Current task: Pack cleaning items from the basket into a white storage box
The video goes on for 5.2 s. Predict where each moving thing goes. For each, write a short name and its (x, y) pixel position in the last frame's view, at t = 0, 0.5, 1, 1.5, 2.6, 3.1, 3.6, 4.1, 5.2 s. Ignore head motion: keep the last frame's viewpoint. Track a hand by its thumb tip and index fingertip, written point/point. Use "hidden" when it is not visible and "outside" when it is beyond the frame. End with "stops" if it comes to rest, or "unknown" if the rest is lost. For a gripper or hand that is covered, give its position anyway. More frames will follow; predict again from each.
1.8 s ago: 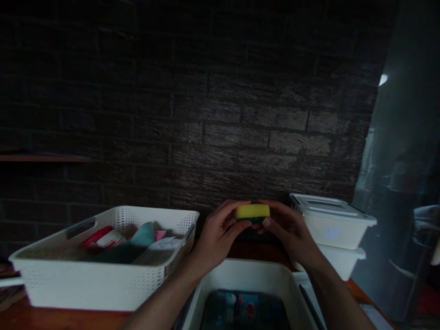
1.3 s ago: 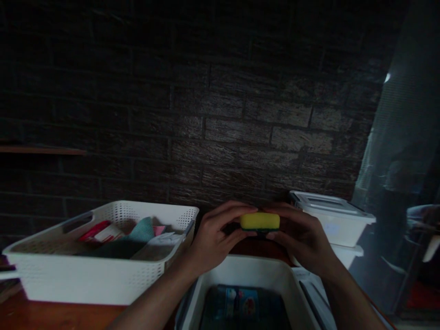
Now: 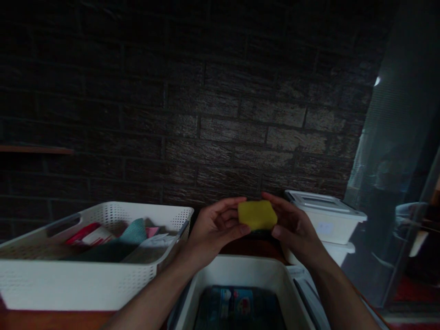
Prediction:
yellow and green sponge: (257, 215) (258, 219) (256, 221) (260, 223) (257, 228) (255, 222) (249, 214) (244, 226) (254, 224)
left hand: (250, 231)/(246, 201) (251, 235)/(248, 203) (249, 228)/(248, 213) (251, 233)/(253, 213) (248, 236)/(255, 219) (246, 234)/(251, 216) (238, 211)/(244, 200) (233, 217)/(249, 202) (247, 223)/(248, 209)
right hand: (271, 230)/(264, 196) (266, 233)/(263, 202) (268, 225)/(262, 201) (264, 229)/(257, 206) (265, 223)/(254, 210) (268, 214)/(255, 203) (257, 232)/(260, 205) (257, 251)/(255, 232) (266, 222)/(260, 208)

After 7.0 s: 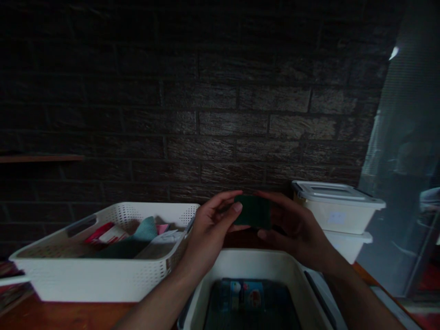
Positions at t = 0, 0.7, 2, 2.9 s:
yellow and green sponge: (252, 212) (255, 213) (263, 224) (265, 301)
left hand: (242, 207)/(241, 193) (253, 223)/(252, 201) (246, 232)/(247, 213) (262, 289)/(259, 275)
right hand: (264, 237)/(260, 196) (265, 226)/(264, 202) (275, 236)/(269, 207) (276, 290)/(266, 270)

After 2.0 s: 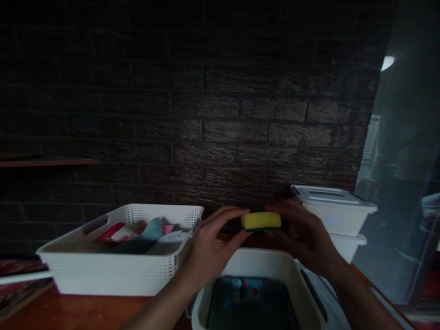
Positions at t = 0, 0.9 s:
yellow and green sponge: (261, 222) (263, 287)
left hand: (247, 229)/(248, 212) (261, 276)/(258, 266)
right hand: (272, 233)/(267, 207) (272, 278)/(265, 263)

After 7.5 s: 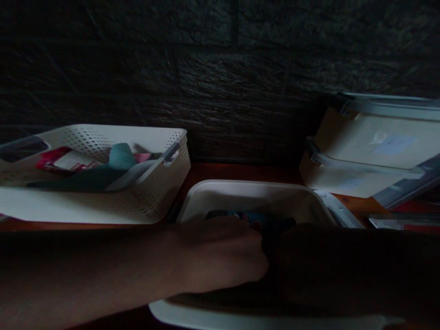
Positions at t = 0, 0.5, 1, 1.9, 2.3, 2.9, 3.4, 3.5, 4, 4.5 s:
white fabric glove: (136, 172) (136, 172) (136, 172) (136, 172) (131, 175) (47, 139) hidden hidden (338, 152) (339, 160)
left hand: (242, 271)/(231, 286) (241, 264)/(234, 274) (232, 256)/(244, 264) outside (116, 164)/(111, 163) (69, 104)/(81, 112) unknown

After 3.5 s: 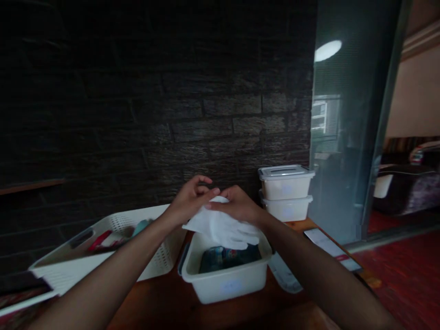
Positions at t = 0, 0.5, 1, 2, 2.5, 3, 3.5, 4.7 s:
white fabric glove: (221, 225) (230, 206) (228, 207) (224, 216) (222, 211) (224, 214) (224, 213) (221, 206)
left hand: (220, 192)/(215, 185) (222, 191)/(222, 196) (215, 183)/(215, 196) (206, 188)/(205, 203) (206, 186)/(207, 200) (209, 188)/(209, 201) (206, 187)/(208, 202) (206, 185)/(210, 201)
right hand: (209, 205)/(215, 210) (233, 183)/(236, 192) (233, 179)/(237, 190) (237, 181)/(241, 195) (230, 185)/(235, 199) (230, 183)/(235, 198) (235, 181)/(238, 196) (233, 182)/(235, 194)

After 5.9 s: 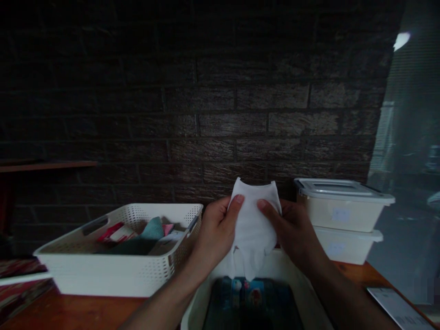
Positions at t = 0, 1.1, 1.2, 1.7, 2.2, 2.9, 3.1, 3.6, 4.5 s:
white fabric glove: (253, 223) (249, 223) (248, 229) (248, 228) (250, 234) (249, 239) (243, 233) (248, 236) (214, 217)
left hand: (243, 198)/(244, 218) (234, 194)/(239, 210) (237, 195)/(241, 210) (234, 195)/(239, 208) (230, 195)/(231, 218) (241, 197)/(244, 212) (238, 193)/(243, 204) (238, 198)/(245, 201) (204, 177)/(206, 186)
right hand: (259, 202)/(255, 215) (276, 191)/(278, 232) (264, 199)/(271, 235) (251, 211)/(252, 229) (254, 213)/(256, 235) (257, 208)/(261, 240) (266, 199)/(273, 241) (260, 209)/(260, 234) (261, 215)/(261, 235)

